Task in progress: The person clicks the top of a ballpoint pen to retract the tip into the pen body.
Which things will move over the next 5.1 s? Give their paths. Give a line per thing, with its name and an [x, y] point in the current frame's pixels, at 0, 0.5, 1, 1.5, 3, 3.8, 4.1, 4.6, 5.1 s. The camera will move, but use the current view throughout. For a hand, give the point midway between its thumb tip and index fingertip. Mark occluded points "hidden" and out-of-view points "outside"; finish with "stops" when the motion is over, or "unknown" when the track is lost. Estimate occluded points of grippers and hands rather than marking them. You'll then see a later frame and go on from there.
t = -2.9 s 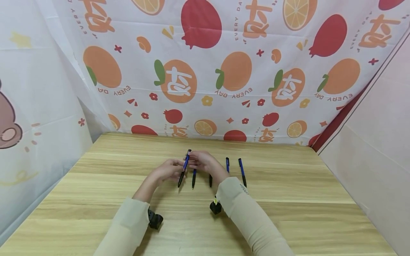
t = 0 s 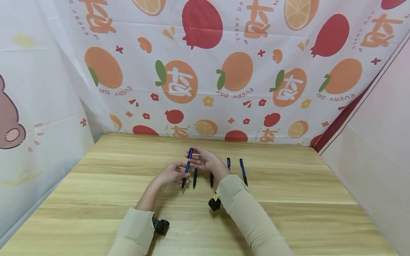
blue ballpoint pen with black grip: [187, 167] [187, 168] [187, 167] [185, 167] [185, 169] [185, 169] [184, 169] [180, 168] [177, 171]
left hand: [177, 171] [176, 171] [176, 170] [175, 170] [175, 171] [175, 172] [175, 173] [171, 171] [168, 176]
right hand: [178, 149] [177, 149] [177, 148] [176, 149] [176, 150] [177, 150] [176, 151] [172, 152] [169, 157]

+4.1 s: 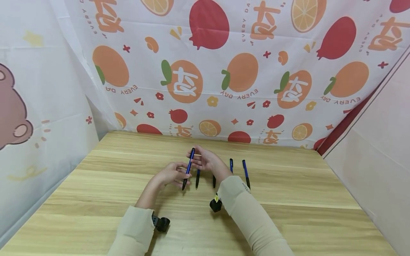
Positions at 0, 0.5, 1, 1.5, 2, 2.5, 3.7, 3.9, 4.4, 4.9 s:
blue ballpoint pen with black grip: [188, 169] [184, 167] [181, 170] [177, 172] [176, 171] [175, 170] [181, 169] stops
left hand: [178, 172] [174, 170] [172, 175] [168, 175] [167, 176] [166, 176] [173, 168] [179, 168] [188, 174] [188, 175]
right hand: [180, 150] [176, 151] [172, 156] [168, 161] [167, 161] [168, 163] [179, 153] [186, 152] [191, 157] [193, 160]

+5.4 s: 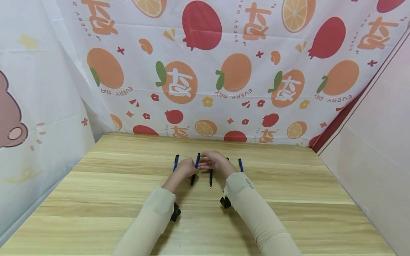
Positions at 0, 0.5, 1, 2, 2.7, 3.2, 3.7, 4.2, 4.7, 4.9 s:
right hand: [189, 156] [188, 154] [188, 152] [188, 151] [188, 148] stops

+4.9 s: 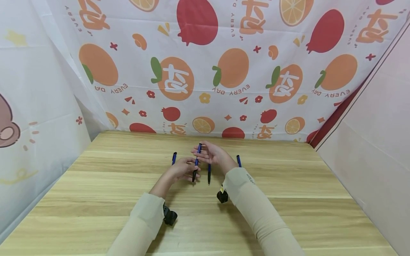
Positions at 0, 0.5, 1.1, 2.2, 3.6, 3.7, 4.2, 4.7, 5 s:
right hand: [186, 145] [186, 145] [186, 145] [186, 145] [186, 146] [187, 146] [186, 145] [182, 151] [181, 152]

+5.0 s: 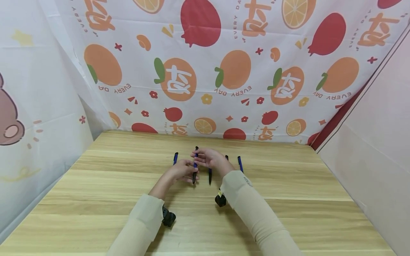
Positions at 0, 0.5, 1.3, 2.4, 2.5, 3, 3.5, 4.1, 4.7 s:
left hand: [186, 169] [183, 170] [180, 173] [181, 173] [181, 172] [189, 168] [199, 171] stops
right hand: [183, 152] [179, 154] [180, 158] [183, 158] [184, 157] [198, 157] [204, 158] [203, 160] [204, 156]

